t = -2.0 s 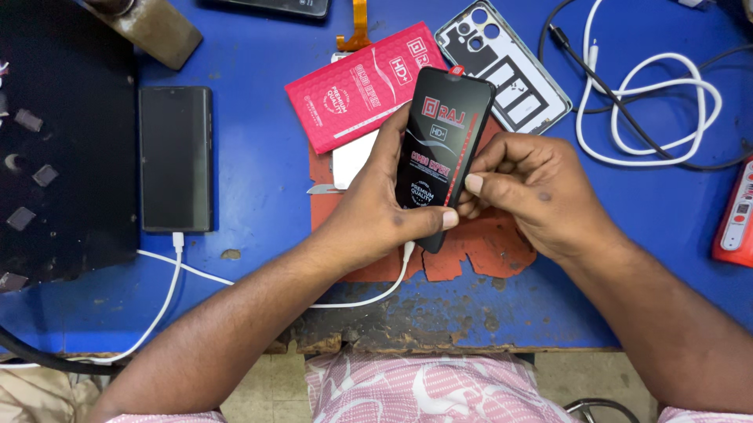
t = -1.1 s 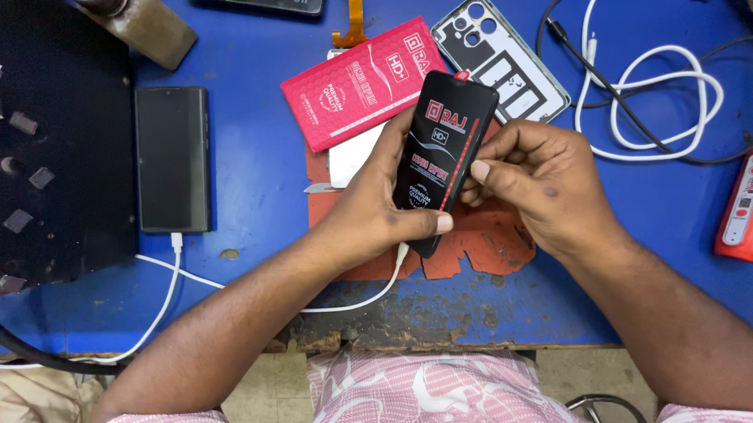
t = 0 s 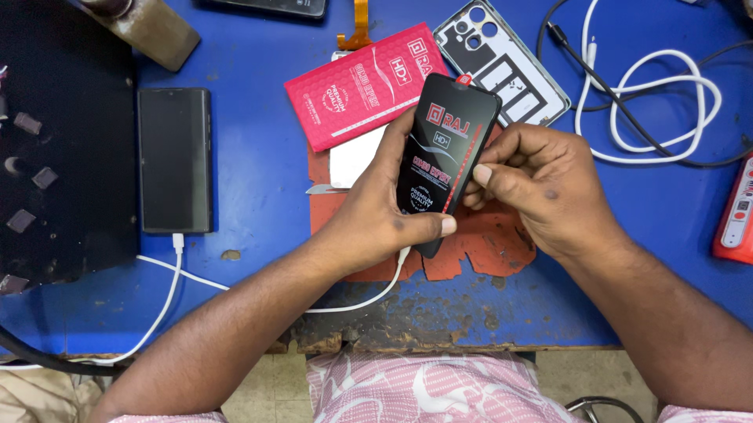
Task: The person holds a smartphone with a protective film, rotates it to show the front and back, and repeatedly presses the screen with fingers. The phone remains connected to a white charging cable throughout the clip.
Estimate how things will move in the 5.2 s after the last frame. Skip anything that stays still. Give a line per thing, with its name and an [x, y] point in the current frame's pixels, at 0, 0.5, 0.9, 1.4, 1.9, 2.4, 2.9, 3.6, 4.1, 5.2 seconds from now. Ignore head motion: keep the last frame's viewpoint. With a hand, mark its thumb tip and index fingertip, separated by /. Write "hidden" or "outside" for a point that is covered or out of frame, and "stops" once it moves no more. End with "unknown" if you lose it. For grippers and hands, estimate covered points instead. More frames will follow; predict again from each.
smartphone with printed protective film: [441, 163] [443, 167] [444, 169] [445, 169] [445, 168] [446, 167] [446, 167] [444, 166] [434, 162] [450, 146]
left hand: [450, 228]/[423, 106] [448, 231]/[432, 108] [448, 235]/[432, 108] [450, 236]/[431, 107] [449, 236]/[427, 107] [452, 233]/[431, 105] [451, 234]/[428, 106] [452, 233]/[430, 108] [444, 224]/[426, 110] [429, 175]/[422, 103]
right hand: [480, 171]/[481, 169] [497, 152]/[494, 150] [493, 160]/[494, 158] [497, 160]/[496, 161] [497, 161]/[499, 159] [496, 162]/[498, 158] [496, 163]/[499, 159] [496, 162]/[497, 158] [474, 183]/[472, 179] [458, 180]/[447, 152]

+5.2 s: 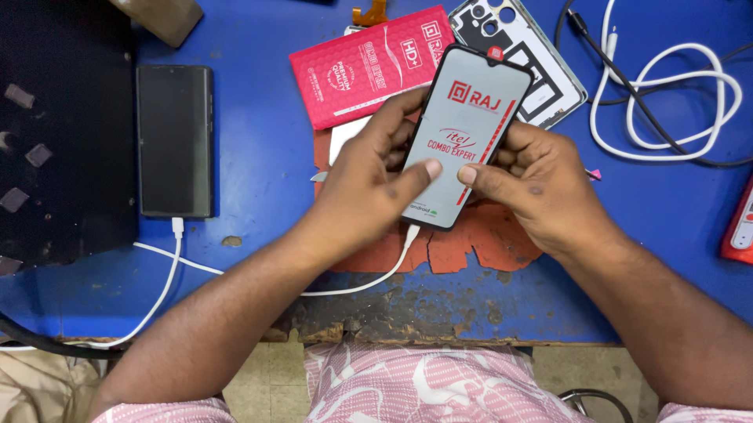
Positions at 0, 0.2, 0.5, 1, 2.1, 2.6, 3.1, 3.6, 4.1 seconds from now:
smartphone with printed protective film: [460, 136] [465, 135] [466, 133] [458, 127] [457, 131] [457, 131] [461, 128] [457, 132] [380, 79]
white charging cable: [322, 294] [323, 290] [326, 289] [321, 287] [320, 288] [320, 288] [322, 287] [327, 290] [296, 283]
left hand: [437, 166]/[433, 90] [439, 166]/[445, 138] [445, 176]/[444, 161] [439, 170]/[443, 147] [436, 173]/[436, 156] [435, 173]/[437, 152] [439, 172]/[441, 153] [442, 164]/[450, 131] [378, 101]/[373, 86]
right hand: [466, 172]/[455, 143] [469, 170]/[461, 142] [473, 168]/[463, 139] [465, 174]/[453, 142] [460, 177]/[449, 145] [461, 176]/[449, 147] [461, 174]/[451, 143] [462, 174]/[449, 147] [477, 156]/[463, 146]

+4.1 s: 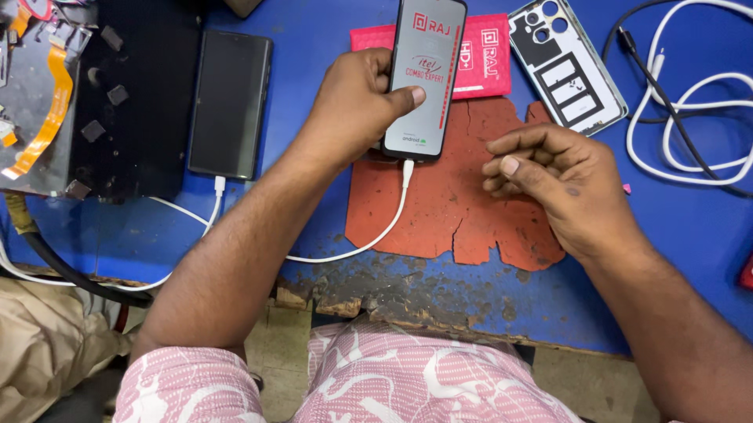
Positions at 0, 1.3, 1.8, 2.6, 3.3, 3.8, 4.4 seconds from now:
left hand: [419, 97]/[415, 82] [405, 80]/[386, 34] [416, 82]/[416, 53] [410, 63]/[416, 50] [491, 189]/[508, 168] [474, 170]/[474, 156] [476, 168]/[470, 153]
right hand: [509, 160]/[496, 150] [602, 98]/[603, 93] [563, 132]/[569, 122] [515, 161]/[524, 153] [518, 177]/[536, 160] [500, 170]/[504, 158] [488, 179]/[490, 166]

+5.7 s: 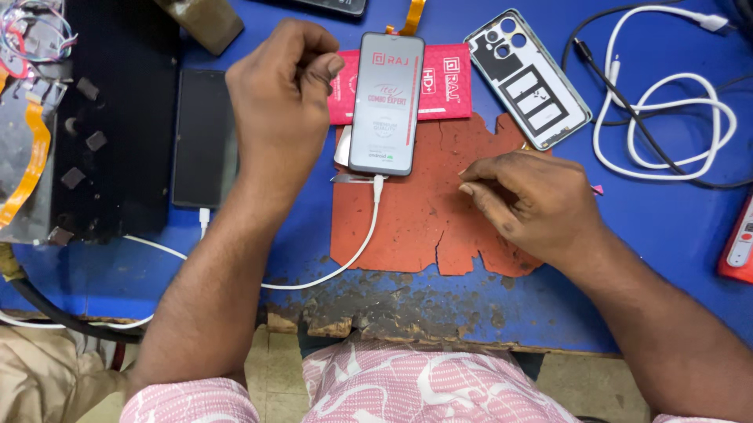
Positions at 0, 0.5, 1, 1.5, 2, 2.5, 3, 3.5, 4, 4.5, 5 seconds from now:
smartphone with printed protective film: [386, 105] [386, 105] [386, 105] [396, 100] [402, 101] [476, 137] [487, 131] [488, 130] [491, 129] [487, 134] [486, 137]
white charging cable: [295, 287] [295, 287] [295, 287] [295, 287] [303, 287] [327, 286] [332, 282] stops
left hand: [337, 50]/[326, 50] [297, 101]/[308, 88] [379, 98]/[360, 60] [414, 139]/[374, 44] [390, 114]/[364, 32] [446, 166]/[442, 76] [453, 174]/[460, 128] [451, 198]/[458, 169] stops
right hand: [468, 187]/[471, 173] [470, 185]/[473, 171] [470, 186]/[472, 173] [461, 199]/[462, 183] [465, 193]/[468, 178] [483, 173]/[474, 142] [490, 163]/[485, 139] [491, 164]/[489, 138] [494, 163]/[492, 137] [494, 164]/[488, 142] [493, 162]/[487, 143]

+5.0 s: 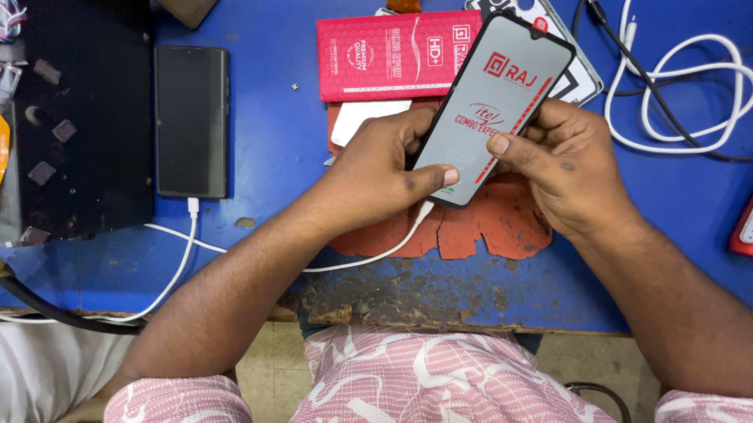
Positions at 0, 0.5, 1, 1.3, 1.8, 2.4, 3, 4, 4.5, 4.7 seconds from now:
left hand: [454, 176]/[460, 140] [454, 173]/[462, 138] [454, 158]/[461, 129] [453, 159]/[459, 133] [453, 153]/[460, 125] [452, 157]/[458, 129] [450, 178]/[463, 124] [448, 175]/[460, 131] stops
right hand: [497, 138]/[490, 118] [498, 139]/[489, 117] [499, 136]/[488, 117] [501, 136]/[491, 117] [497, 143]/[484, 121] [479, 161]/[472, 137] stops

